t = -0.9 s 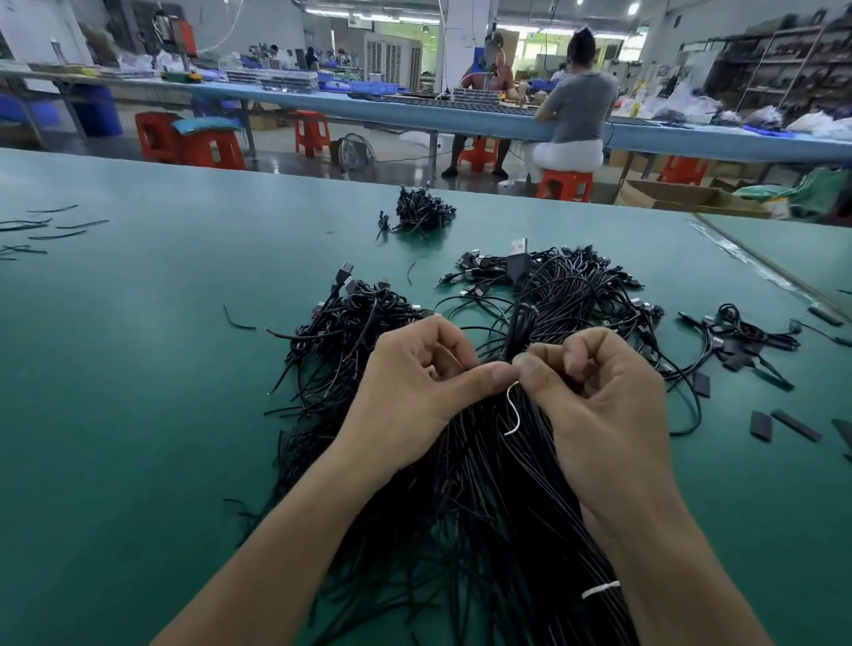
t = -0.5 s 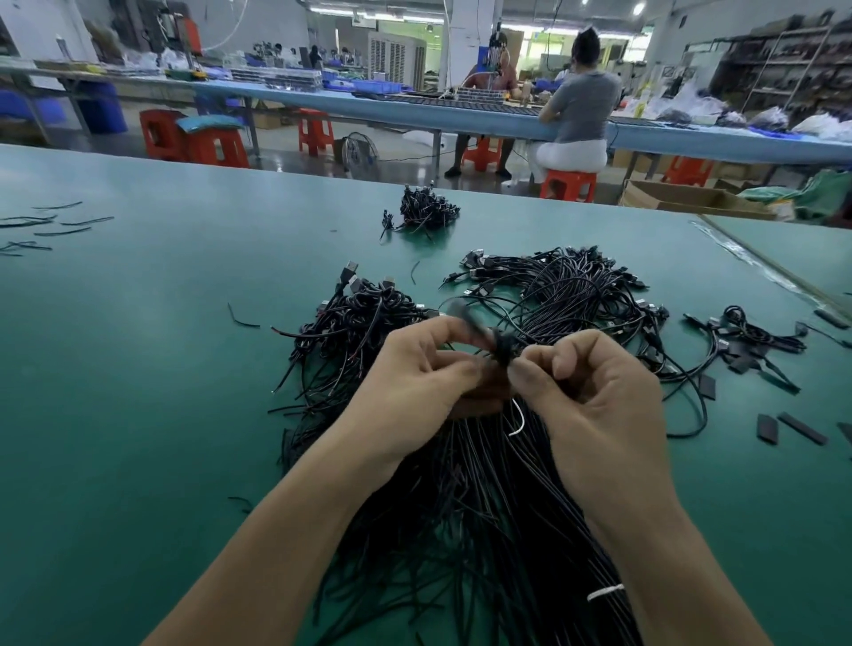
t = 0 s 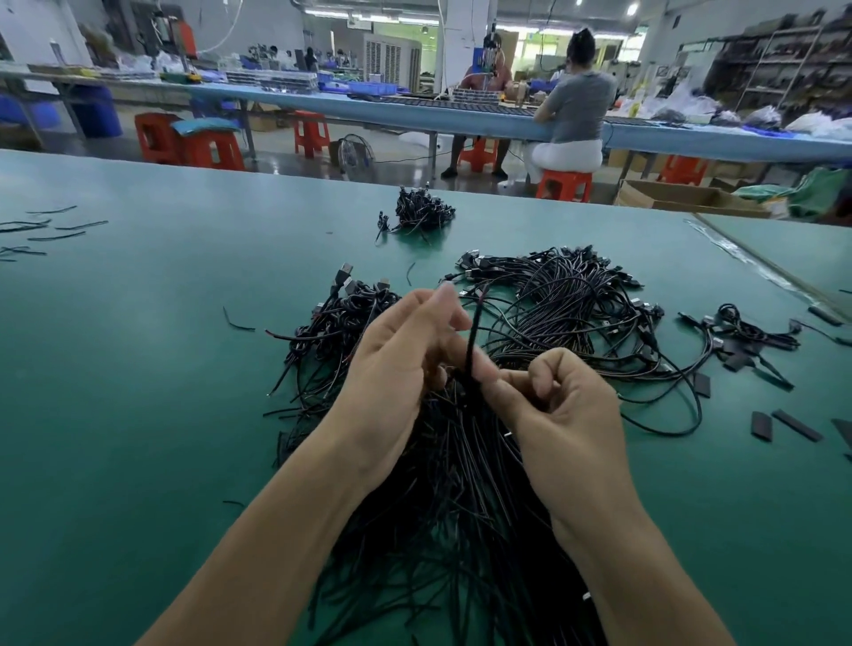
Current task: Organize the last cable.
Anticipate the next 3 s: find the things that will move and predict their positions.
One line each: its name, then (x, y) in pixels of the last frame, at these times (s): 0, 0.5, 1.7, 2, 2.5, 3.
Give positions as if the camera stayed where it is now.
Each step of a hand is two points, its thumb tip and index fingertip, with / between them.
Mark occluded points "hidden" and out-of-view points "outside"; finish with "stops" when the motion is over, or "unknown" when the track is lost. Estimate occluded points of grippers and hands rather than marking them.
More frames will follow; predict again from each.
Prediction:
coiled black USB cable with twist tie: (469, 373) (515, 341) (479, 337) (385, 283) (402, 263) (369, 292)
left hand: (456, 294)/(471, 328) (528, 379)/(482, 360) (493, 364)/(495, 343) (395, 287)/(398, 264) (397, 253)/(391, 235) (412, 306)/(394, 290)
right hand: (477, 382)/(539, 395) (518, 360)/(576, 384) (503, 366)/(541, 382) (503, 376)/(531, 381) (498, 382)/(526, 385) (492, 389)/(520, 393)

